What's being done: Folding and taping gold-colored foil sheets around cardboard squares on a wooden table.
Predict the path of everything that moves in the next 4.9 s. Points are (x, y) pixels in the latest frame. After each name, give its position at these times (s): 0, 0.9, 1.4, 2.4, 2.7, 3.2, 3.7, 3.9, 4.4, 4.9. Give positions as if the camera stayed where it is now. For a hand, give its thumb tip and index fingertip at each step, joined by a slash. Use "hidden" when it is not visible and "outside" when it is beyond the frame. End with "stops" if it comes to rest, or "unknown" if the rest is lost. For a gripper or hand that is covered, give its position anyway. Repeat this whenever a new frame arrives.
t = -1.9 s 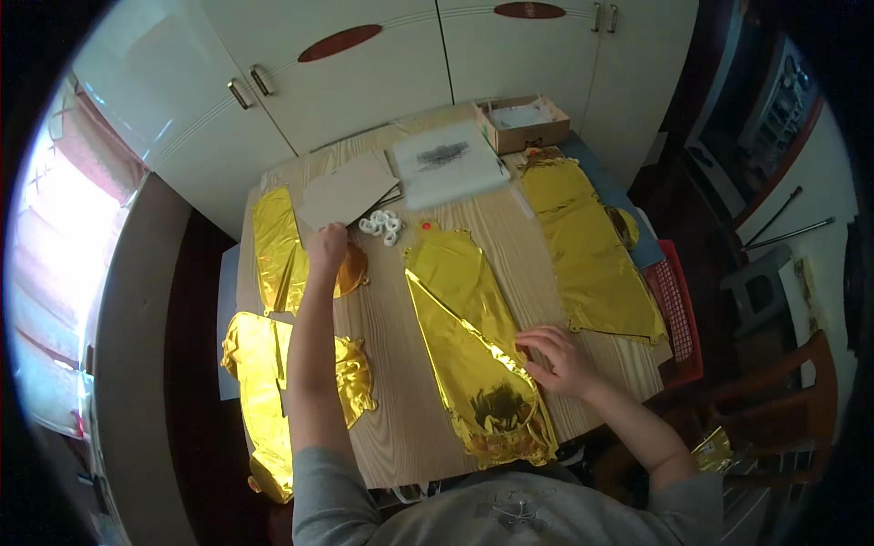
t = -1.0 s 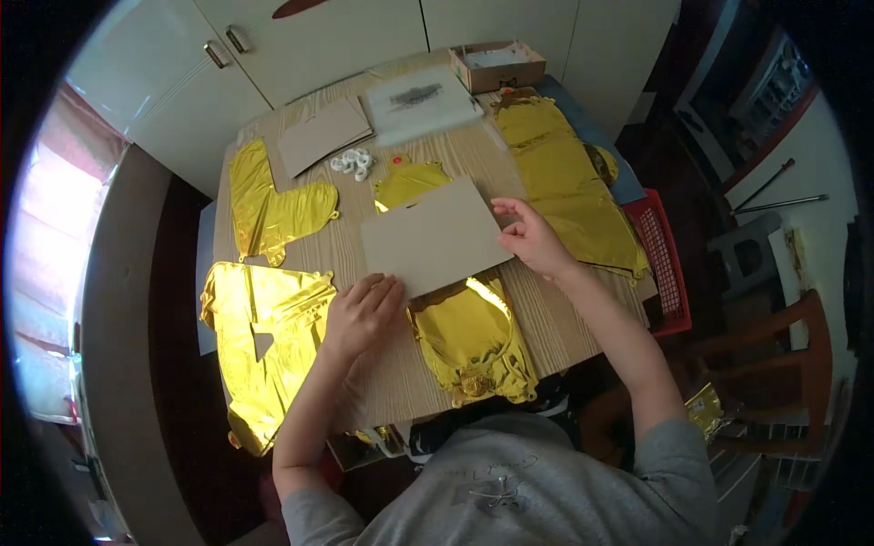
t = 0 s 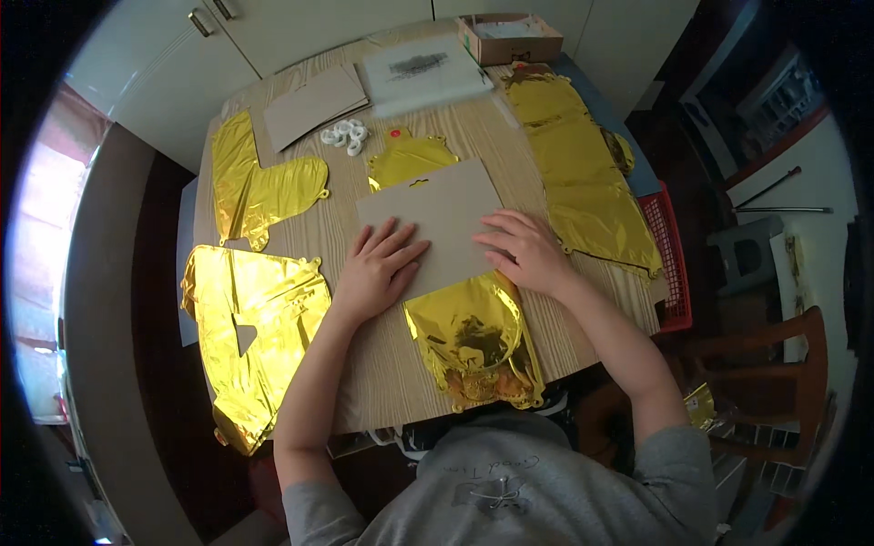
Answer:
gold foil balloon bundle with red stickers: (455, 288) (455, 288) (455, 288) (455, 288) (455, 288) (458, 292) (455, 295) (449, 272) (431, 226) (430, 222)
left hand: (412, 266)/(423, 241) (399, 272)/(415, 249) (400, 275)/(420, 254) (412, 274)/(463, 258) (409, 271)/(465, 256) (406, 273)/(465, 257) (408, 271)/(466, 256) (413, 264)/(456, 243) (413, 243)/(437, 226) (402, 261)/(416, 236)
right hand: (489, 255)/(480, 238) (490, 254)/(479, 244) (489, 256)/(478, 244) (485, 262)/(479, 245) (507, 309)/(483, 270) (525, 378)/(502, 364) (502, 307)/(492, 305) (490, 270)/(493, 259) (478, 263)/(490, 238) (476, 257)/(491, 238)

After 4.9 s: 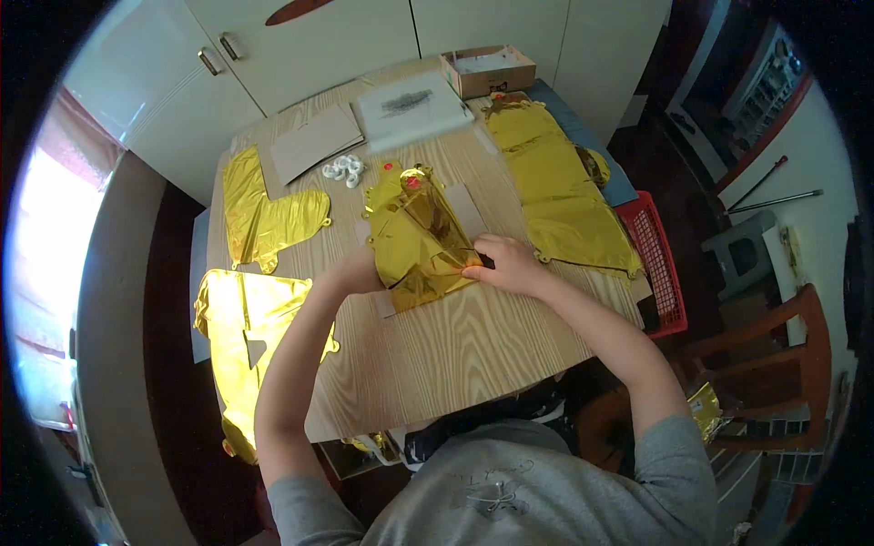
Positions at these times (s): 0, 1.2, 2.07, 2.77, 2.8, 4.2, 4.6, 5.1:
cardboard card with FALL printed on one side: (429, 248) (425, 247) (422, 244) (422, 244) (422, 244) (440, 318) stops
gold foil balloon bundle with red stickers: (421, 242) (421, 238) (421, 237) (418, 235) (417, 235) (427, 305) (428, 303) (436, 291)
left hand: (400, 281)/(411, 257) (412, 296)/(397, 288) (436, 308)/(421, 276) (480, 334)/(456, 275) (480, 334)/(457, 275) (499, 413)/(473, 352) (503, 411)/(483, 346) (504, 410)/(485, 346)
right hand: (465, 273)/(478, 255) (465, 268)/(469, 226) (463, 268)/(462, 216) (466, 273)/(457, 220) (467, 273)/(458, 217) (475, 317)/(460, 234) (453, 274)/(452, 230) (472, 241)/(462, 225)

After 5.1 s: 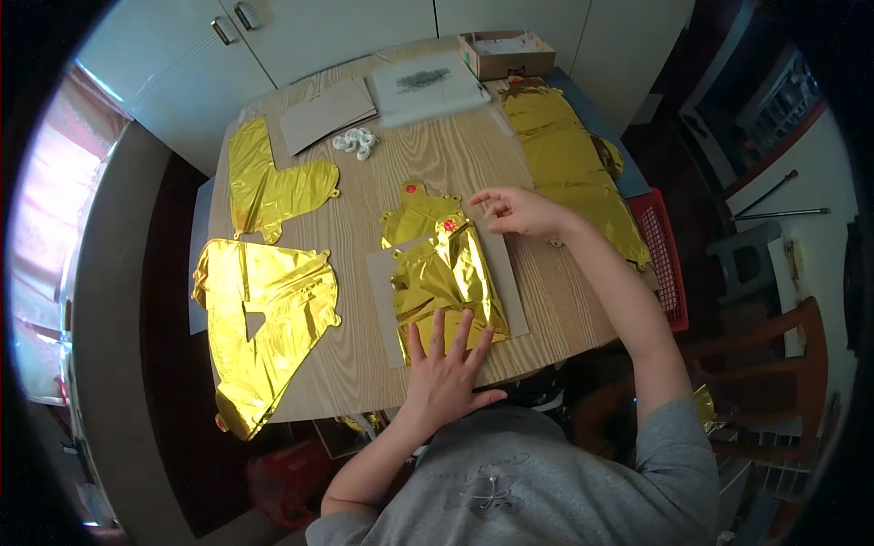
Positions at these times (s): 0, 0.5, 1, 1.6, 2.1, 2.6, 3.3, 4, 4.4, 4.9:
cardboard card with FALL printed on one side: (445, 293) (543, 113) (467, 339) (452, 326) (451, 327) (454, 321) stops
gold foil balloon bundle with red stickers: (440, 277) (440, 277) (440, 277) (440, 277) (440, 277) (422, 236) stops
left hand: (505, 394)/(489, 328) (501, 395)/(485, 327) (386, 361)/(385, 325) (414, 361)/(397, 332) (476, 361)/(459, 302) unknown
right hand: (482, 221)/(472, 204) (603, 114)/(602, 92) (572, 368)/(570, 366) (532, 375)/(521, 373) (532, 371)/(521, 365) (452, 227)/(453, 192) (457, 240)/(446, 203) stops

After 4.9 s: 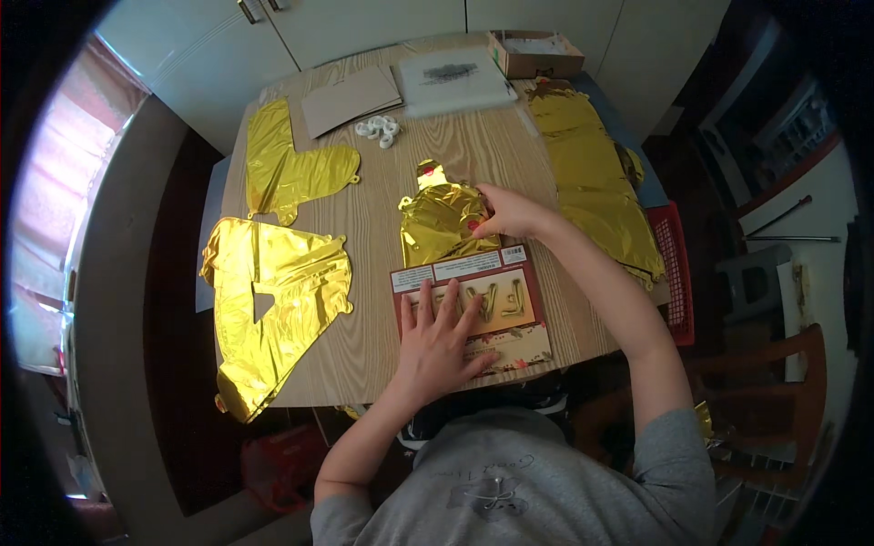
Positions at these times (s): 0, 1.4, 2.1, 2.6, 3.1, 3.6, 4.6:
gold foil balloon bundle with red stickers: (448, 224) (447, 222) (458, 290) (457, 290) (466, 288) (467, 289) (462, 293)
right hand: (473, 237)/(467, 200) (474, 243)/(472, 231) (494, 289)/(474, 281) (496, 296)/(476, 288) (489, 301)/(477, 289) (486, 308)/(474, 278) (480, 314)/(491, 245)

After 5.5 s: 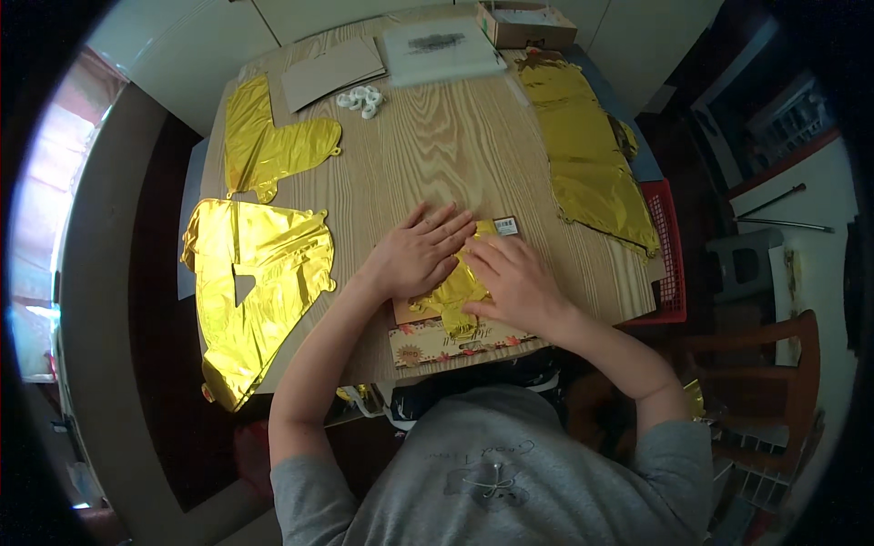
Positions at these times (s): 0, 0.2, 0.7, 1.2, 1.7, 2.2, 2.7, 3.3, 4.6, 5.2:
left hand: (451, 260)/(469, 220) (448, 259)/(469, 220) (446, 256)/(470, 221) (446, 259)/(469, 220) (446, 259)/(469, 219) (457, 266)/(471, 220) (460, 270)/(475, 223) (462, 276)/(476, 223) (462, 270)/(474, 222) (452, 285)/(464, 236)
right hand: (467, 310)/(471, 249) (463, 316)/(460, 267) (459, 271)/(459, 269) (460, 292)/(465, 288) (464, 298)/(467, 295) (456, 327)/(447, 299) (454, 342)/(439, 303) (452, 342)/(441, 307) (490, 238)/(482, 223) (486, 258)/(484, 222)

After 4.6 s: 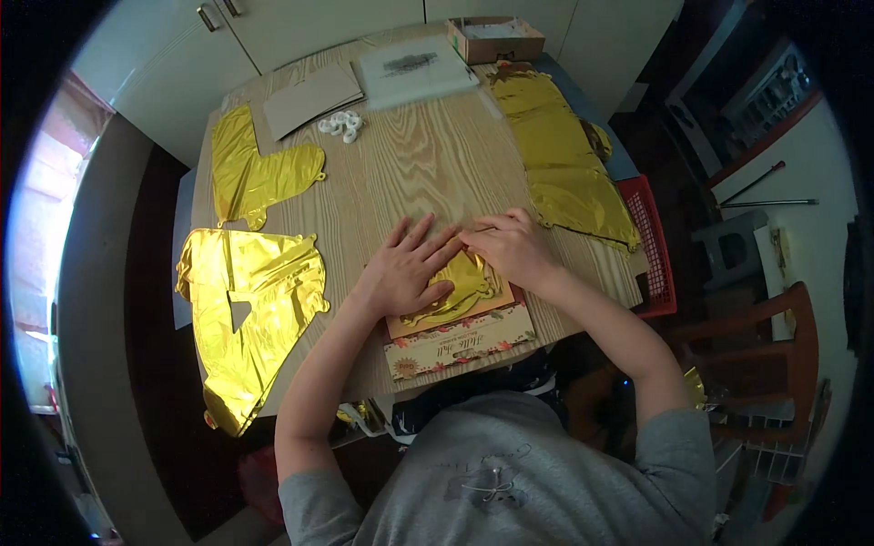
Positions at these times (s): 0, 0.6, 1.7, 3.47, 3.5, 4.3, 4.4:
cardboard card with FALL printed on one side: (452, 303) (452, 303) (452, 303) (452, 303) (452, 303) (583, 272) (568, 193)
left hand: (450, 283)/(459, 236) (442, 298)/(450, 250) (440, 349)/(446, 302) (443, 292)/(420, 243) (442, 291)/(420, 243) (428, 296)/(437, 260) (424, 299)/(438, 264)
right hand: (475, 249)/(466, 236) (473, 269)/(468, 235) (468, 285)/(467, 233) (467, 365)/(451, 314) (467, 371)/(451, 324) (625, 303)/(622, 292) (594, 253)/(585, 234)

